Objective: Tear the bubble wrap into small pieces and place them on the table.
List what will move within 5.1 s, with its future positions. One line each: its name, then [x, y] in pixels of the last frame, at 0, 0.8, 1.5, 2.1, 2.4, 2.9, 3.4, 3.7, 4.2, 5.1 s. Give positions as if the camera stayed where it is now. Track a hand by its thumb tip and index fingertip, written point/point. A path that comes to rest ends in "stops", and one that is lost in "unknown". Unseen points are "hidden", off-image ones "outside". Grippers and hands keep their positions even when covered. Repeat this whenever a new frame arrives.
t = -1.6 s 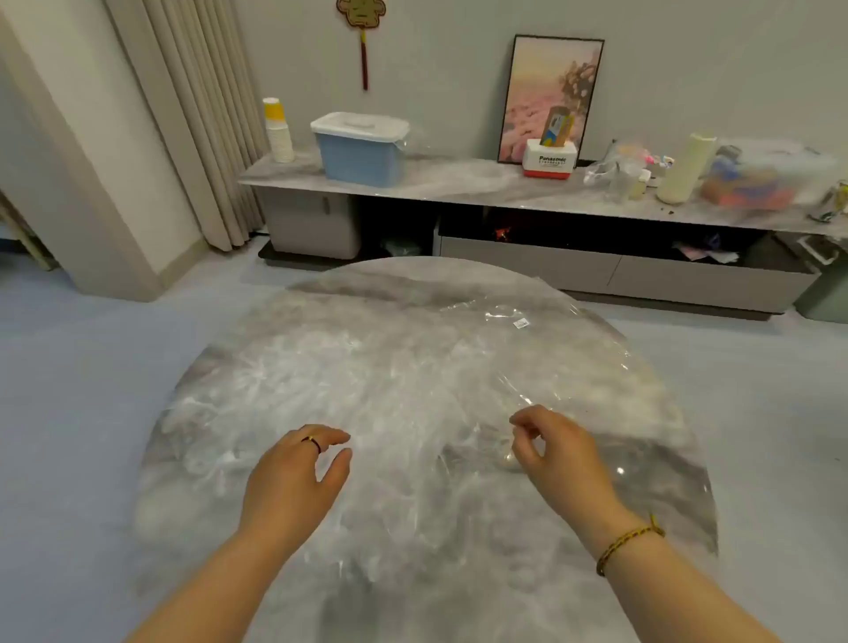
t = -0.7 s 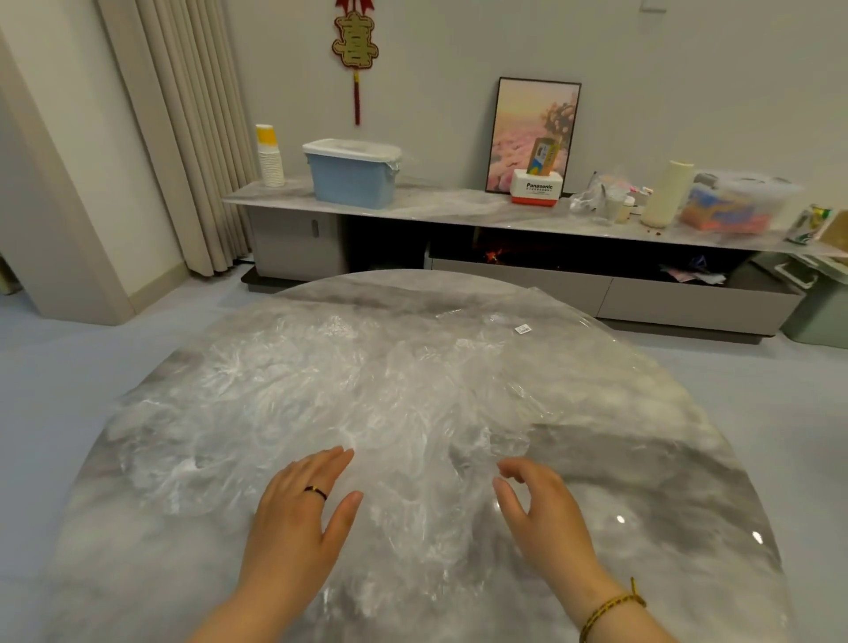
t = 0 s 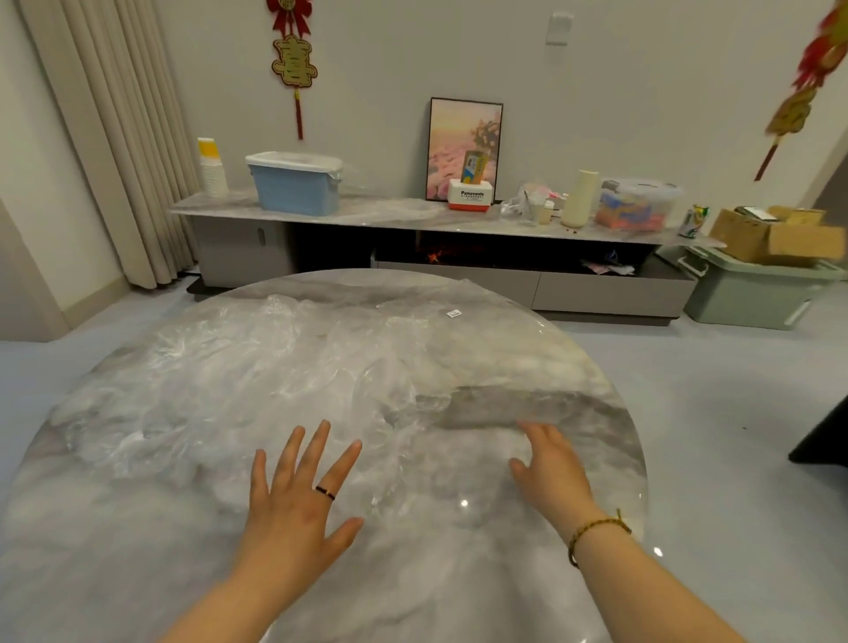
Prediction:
flat clear plastic bag with white label: [481, 345] [489, 354] [536, 422] stops
crumpled clear plastic wrap piece: hidden hidden hidden [363, 443] [363, 443] [370, 448] [401, 540] [387, 605] outside outside
left hand: [364, 487]/[356, 419] [370, 452]/[367, 397] [359, 534]/[342, 434] [345, 481]/[334, 423] [329, 506]/[339, 488] [317, 459]/[323, 471] [275, 497]/[306, 528] [286, 628]/[290, 551] outside/[339, 537] outside/[386, 617]
right hand: [508, 448]/[514, 411] [503, 420]/[494, 399] [483, 519]/[477, 504] [400, 454]/[419, 418] [360, 427]/[390, 419] [422, 394]/[426, 404] [468, 554]/[470, 571] [479, 566]/[481, 535] outside outside

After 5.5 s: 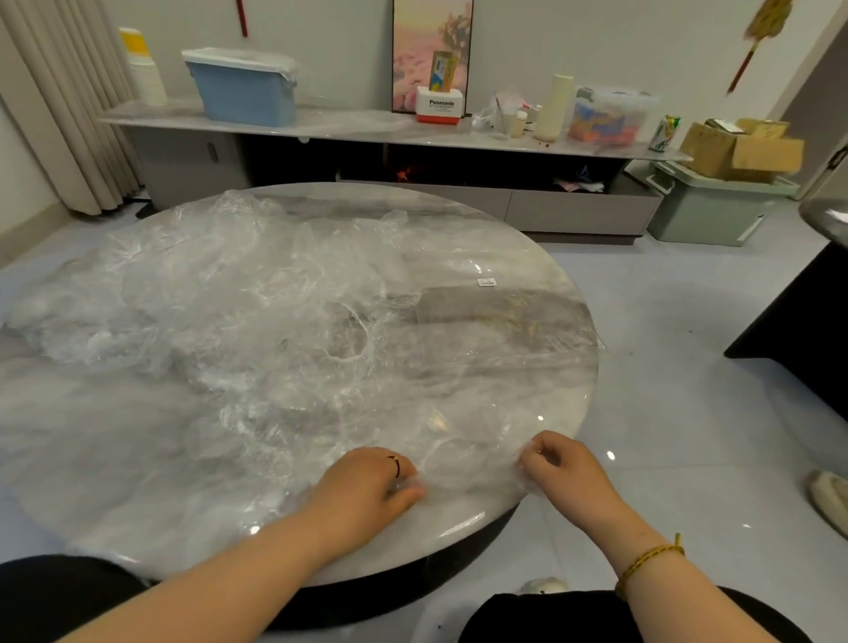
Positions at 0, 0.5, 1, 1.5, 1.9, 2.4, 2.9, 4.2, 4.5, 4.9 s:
crumpled clear plastic wrap piece: [461, 448] [458, 428] [483, 432] [476, 430] [477, 432] [467, 451] [451, 460] [480, 453] [479, 452] [488, 456]
left hand: [429, 471]/[423, 469] [421, 403]/[413, 406] [483, 425]/[479, 382] [486, 433]/[479, 388] [473, 414]/[463, 379] [417, 409]/[428, 384] [410, 444]/[442, 433] [481, 462]/[475, 398] [482, 462]/[472, 401] [479, 432]/[457, 388]
right hand: [522, 451]/[526, 467] [511, 394]/[512, 401] [500, 416]/[515, 401] [490, 413]/[478, 376] [497, 407]/[508, 373] [452, 498]/[444, 498] [451, 527]/[439, 534] [498, 441]/[481, 388] [485, 431]/[477, 391] [514, 413]/[524, 386]

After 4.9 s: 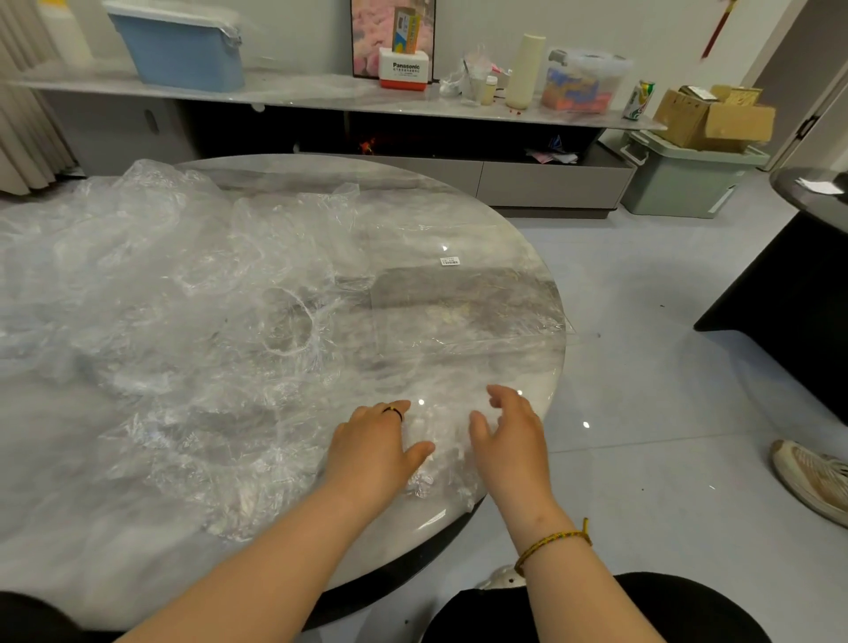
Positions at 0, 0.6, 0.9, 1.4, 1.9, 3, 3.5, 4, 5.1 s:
flat clear plastic bag with white label: [458, 302] [458, 302] [458, 302] [454, 283] [453, 291] [479, 299] [470, 288] [453, 279] [453, 317]
crumpled clear plastic wrap piece: [444, 453] [411, 388] [409, 403] [489, 264] [486, 289] [472, 357] [442, 333] [443, 268] [459, 264]
left hand: [433, 429]/[411, 380] [396, 377]/[395, 372] [410, 396]/[409, 392] [353, 315]/[376, 321] [407, 360]/[408, 369] [405, 339]/[398, 298] [412, 344]/[416, 276] [391, 373]/[397, 289] unknown
right hand: [472, 406]/[484, 376] [449, 386]/[472, 374] [419, 385]/[423, 375] [506, 264]/[509, 253] [488, 300]/[481, 301] [468, 355]/[458, 348] [445, 325]/[426, 300] [457, 274]/[476, 265] [463, 282]/[455, 282]

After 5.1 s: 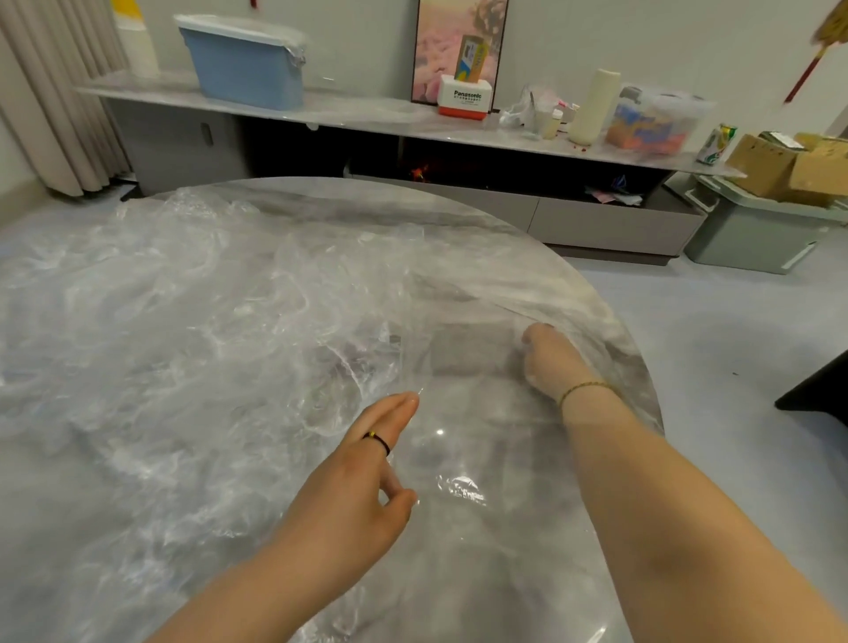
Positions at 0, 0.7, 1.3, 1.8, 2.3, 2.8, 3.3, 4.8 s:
flat clear plastic bag with white label: [517, 388] [531, 363] [538, 375] stops
crumpled clear plastic wrap piece: [543, 338] [571, 315] stops
right hand: [537, 353]/[525, 349] [522, 346]/[523, 321] [497, 435]/[495, 426] [308, 583]/[340, 524] [333, 553]/[348, 495] [372, 497]/[368, 544] [441, 506]/[454, 451] [498, 546]/[503, 575]

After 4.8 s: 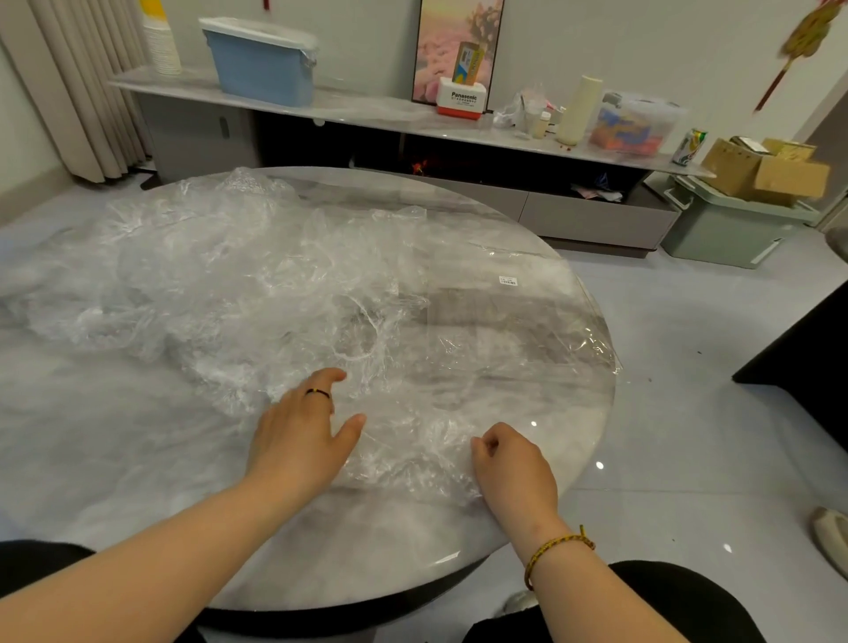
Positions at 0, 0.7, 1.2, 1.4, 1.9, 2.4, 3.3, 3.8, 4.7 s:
crumpled clear plastic wrap piece: [411, 448] [420, 451] [422, 453] [423, 452] [408, 472] [404, 469] [421, 452] stops
left hand: [357, 403]/[346, 371] [417, 458]/[421, 386] [420, 456]/[424, 390] [421, 457]/[422, 391] [395, 433]/[396, 416] [379, 453]/[374, 441] [404, 461]/[361, 470] [416, 436]/[413, 403] [426, 468]/[427, 400]
right hand: [480, 427]/[483, 445] [423, 443]/[423, 417] [431, 448]/[429, 400] [416, 439]/[422, 394] [493, 453]/[476, 451] [403, 582]/[394, 528] [461, 403]/[449, 429] [454, 437]/[453, 417] [442, 444]/[432, 390]

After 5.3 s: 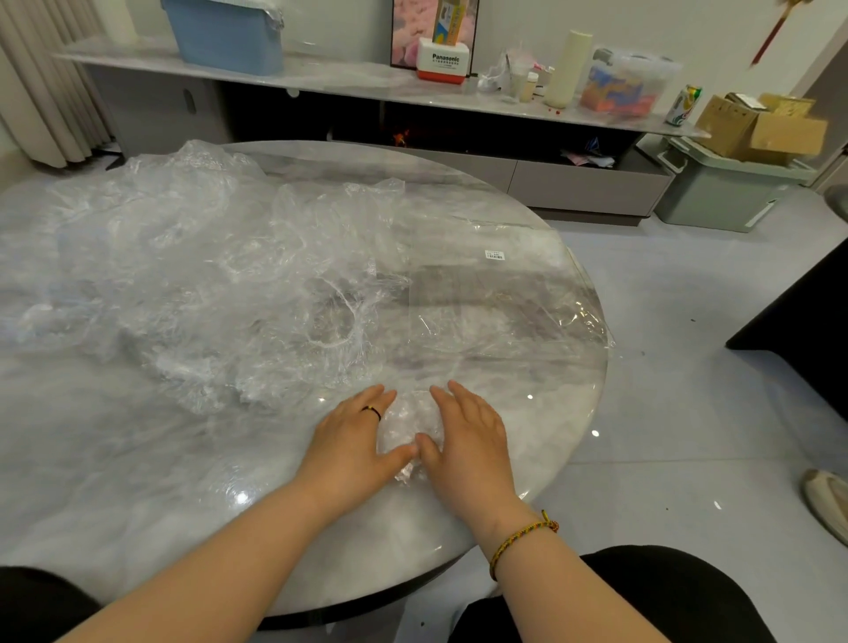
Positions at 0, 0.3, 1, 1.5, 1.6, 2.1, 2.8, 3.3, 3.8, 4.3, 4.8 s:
flat clear plastic bag with white label: [501, 300] [501, 300] [501, 300] [509, 293] [508, 293] [507, 306] [510, 359] [512, 360] [506, 338] [510, 342] [498, 343]
crumpled clear plastic wrap piece: [408, 431] [418, 429] [436, 370] [536, 330] [540, 330] [564, 327] [489, 400] [495, 401] [452, 411] [469, 322] [464, 316]
left hand: [425, 434]/[398, 370] [414, 437]/[394, 389] [424, 377]/[409, 367] [446, 297]/[453, 319] [454, 328]/[445, 347] [455, 380]/[451, 375] [419, 434]/[409, 448] [412, 444]/[388, 430] [402, 388]/[417, 308] [414, 414]/[428, 331] [394, 400]/[404, 324]
right hand: [416, 422]/[427, 368] [421, 423]/[448, 363] [430, 378]/[432, 382] [528, 334]/[531, 313] [532, 334]/[535, 310] [555, 332]/[564, 308] [497, 398]/[510, 390] [504, 400]/[511, 394] [473, 405]/[464, 342] [492, 324]/[509, 299] [454, 348]/[452, 315]

